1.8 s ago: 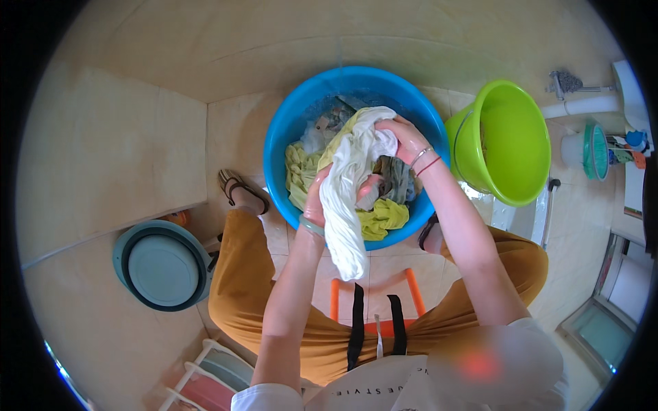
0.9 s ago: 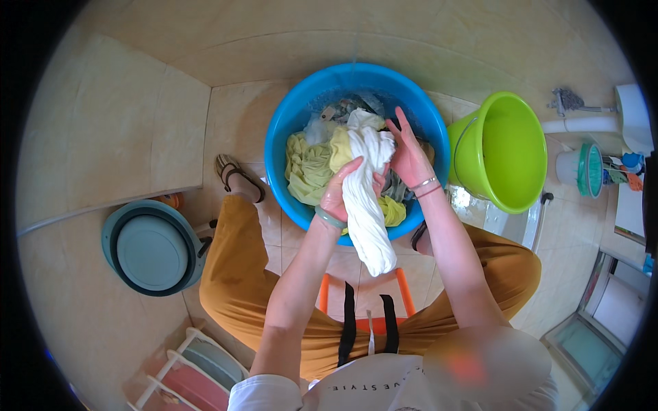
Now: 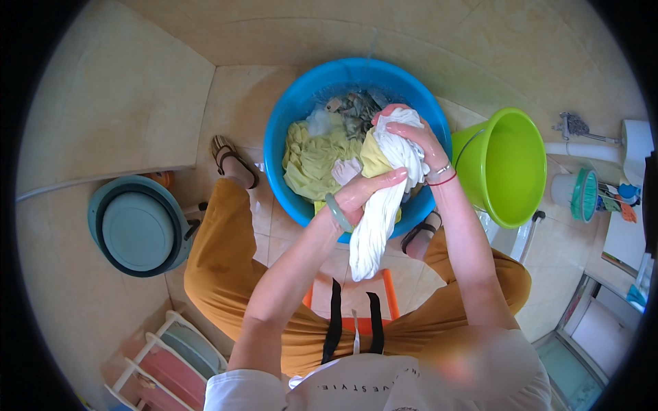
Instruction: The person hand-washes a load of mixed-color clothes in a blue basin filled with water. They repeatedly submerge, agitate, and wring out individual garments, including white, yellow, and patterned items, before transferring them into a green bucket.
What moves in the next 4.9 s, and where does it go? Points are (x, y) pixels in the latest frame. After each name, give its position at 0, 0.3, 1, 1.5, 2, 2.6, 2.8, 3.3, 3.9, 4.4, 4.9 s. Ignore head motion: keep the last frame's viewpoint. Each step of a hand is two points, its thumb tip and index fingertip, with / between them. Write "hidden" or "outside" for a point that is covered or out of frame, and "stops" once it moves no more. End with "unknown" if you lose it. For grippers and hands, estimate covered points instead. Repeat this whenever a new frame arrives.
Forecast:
white and pale yellow garment: (389, 175) (380, 170) (323, 162) (363, 185) (387, 188) (381, 194) (376, 192) (369, 173) (355, 153) (392, 151) (491, 146)
left hand: (401, 170)/(405, 172) (404, 171)/(396, 151) (324, 120)/(358, 128) (358, 139)/(399, 139) (393, 161)/(411, 168) (410, 180)/(408, 167) (402, 175)/(396, 160) (377, 154)/(368, 151) (316, 127)/(346, 123) (414, 151)/(407, 108) (432, 99)/(446, 111)
right hand: (393, 127)/(383, 110) (372, 111)/(367, 109) (381, 130)/(372, 145) (414, 117)/(370, 103) (429, 129)/(393, 110) (365, 140)/(368, 133) (362, 137)/(364, 129) (362, 115)/(359, 110) (416, 150)/(407, 141) (419, 192)/(434, 131) (548, 168)/(540, 140)

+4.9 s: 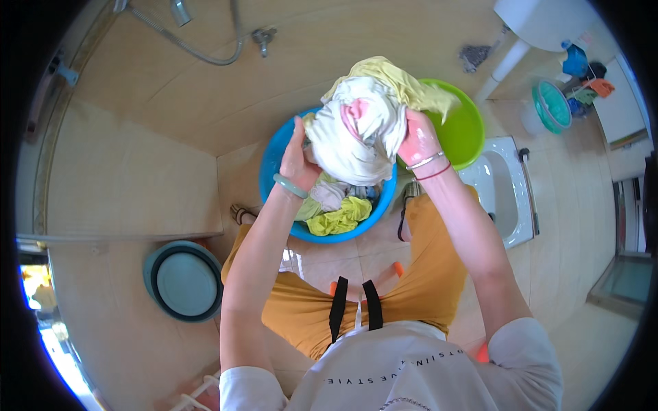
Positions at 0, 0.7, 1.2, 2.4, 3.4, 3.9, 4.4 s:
white and pale yellow garment: (365, 118) (446, 125) (425, 132) stops
small pale pink garment: (328, 193) hidden hidden (313, 153) (328, 172) (309, 157) (313, 154)
left hand: (299, 119)/(321, 118) (433, 98)/(427, 100) (424, 85)/(430, 96) (293, 149)/(321, 150) (311, 172)/(307, 161) (293, 157)/(293, 156) (292, 145)/(304, 145)
right hand: (402, 100)/(386, 90) (458, 125)/(455, 121) (461, 114)/(453, 116) (308, 122)/(304, 126) (319, 165)/(319, 158) (299, 149)/(298, 145) (288, 167)/(291, 162)

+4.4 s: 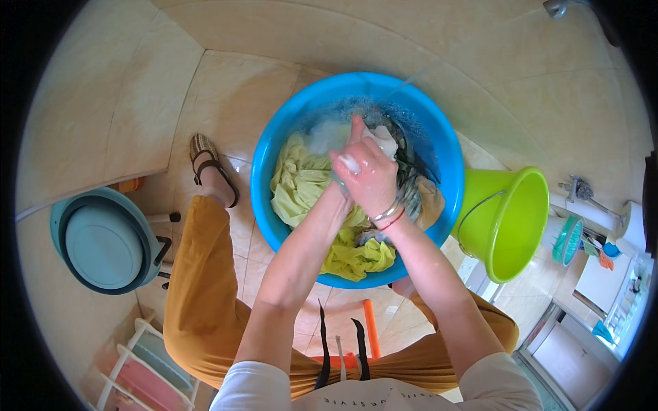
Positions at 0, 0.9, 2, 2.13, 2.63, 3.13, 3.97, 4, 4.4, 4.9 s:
small pale pink garment: (370, 149) (366, 130) (365, 141) (361, 126) (364, 132) (378, 153) (404, 205) (403, 208) (418, 206) (408, 202)
left hand: (352, 120)/(371, 133) (350, 122)/(342, 114) (345, 118)/(350, 122) (342, 112)/(335, 111) (352, 133)/(345, 119) (351, 133)/(355, 128) (378, 168)/(407, 169) (379, 166)/(407, 168) (412, 178)/(413, 187) (404, 178)/(405, 191)
right hand: (332, 162)/(342, 155) (363, 136)/(368, 133) (378, 116)/(386, 121) (373, 119)/(388, 113) (362, 139)/(362, 126) (392, 157)/(405, 141) (409, 210)/(428, 190) (409, 213)/(426, 195) (437, 193)/(425, 194) (426, 191)/(407, 196)

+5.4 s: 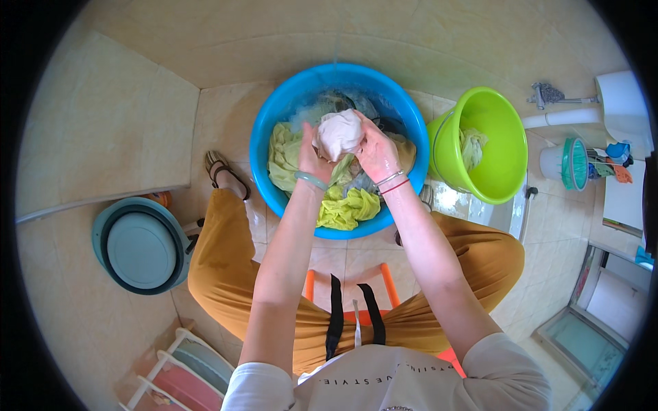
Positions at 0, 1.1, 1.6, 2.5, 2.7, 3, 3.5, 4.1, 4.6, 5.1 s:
small pale pink garment: (339, 135) (472, 130) hidden hidden hidden hidden hidden hidden hidden hidden
light yellow-green garment: (289, 159) (289, 159) (289, 159) (309, 144) (326, 129) (337, 105) (319, 120) (315, 126) (313, 111) (315, 120)
gray and dark green patterned garment: (347, 103) (347, 103) (347, 103) (374, 148) (376, 164) (370, 156) stops
left hand: (308, 123)/(329, 123) (473, 119)/(467, 108) (401, 108)/(402, 99) (324, 145)/(330, 129) (327, 121)/(341, 105) (316, 86)/(340, 73) (336, 122)/(338, 109) (345, 125)/(344, 120) (315, 103)/(330, 97) (321, 94)/(336, 93)
right hand: (365, 121)/(351, 113) (488, 137)/(478, 127) (431, 108)/(432, 100) (380, 177)/(385, 155) (355, 145)/(365, 110) (367, 101)/(375, 73) (351, 120)/(362, 101) (359, 123)/(363, 108) (342, 108)/(347, 98) (302, 147)/(306, 136)

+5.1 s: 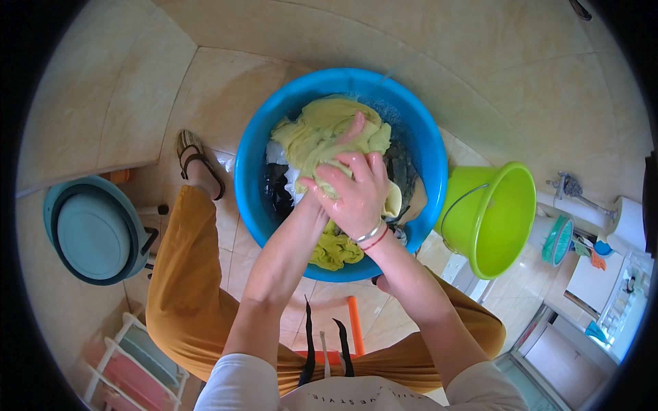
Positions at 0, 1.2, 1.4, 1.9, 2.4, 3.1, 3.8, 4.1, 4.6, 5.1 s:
light yellow-green garment: (337, 144) (394, 169) (392, 139) (353, 142) (360, 142) (362, 153) (366, 151) (363, 158) stops
left hand: (356, 112)/(374, 117) (357, 165)/(349, 134) (347, 134)/(335, 115) (335, 134)/(329, 116) (342, 116)/(326, 111) (360, 109)/(380, 122) (332, 118)/(327, 112) (342, 128)/(330, 112) (345, 112)/(350, 114) (361, 132)/(376, 119)
right hand: (314, 182)/(326, 173) (432, 178)/(421, 144) (432, 147)/(422, 120) (366, 141)/(362, 122) (366, 137)/(365, 114) (337, 172)/(355, 150) (384, 130)/(405, 105) (369, 145)/(368, 123) (370, 150)/(352, 131) (338, 180)/(345, 159)

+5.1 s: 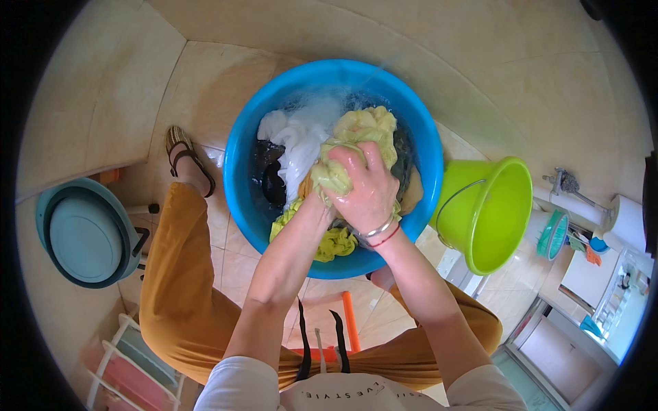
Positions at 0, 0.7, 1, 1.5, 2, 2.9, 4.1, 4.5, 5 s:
light yellow-green garment: (355, 154) (367, 168) (378, 172) (432, 123) (355, 120) (351, 120) (380, 151) (392, 172) (382, 183)
left hand: (353, 126)/(369, 113) (322, 126)/(315, 123) (324, 135)/(306, 131) (383, 80)/(391, 73) (348, 117)/(340, 108) (338, 117)/(331, 99) (412, 180)/(398, 131) (395, 177)/(406, 160) (409, 192)/(408, 164)
right hand: (329, 177)/(336, 155) (394, 168)/(401, 132) (412, 189)/(417, 135) (473, 154)/(484, 88) (362, 132)/(359, 108) (344, 111)/(351, 99) (403, 161)/(407, 111) (421, 150)/(401, 86) (380, 139)/(382, 128)

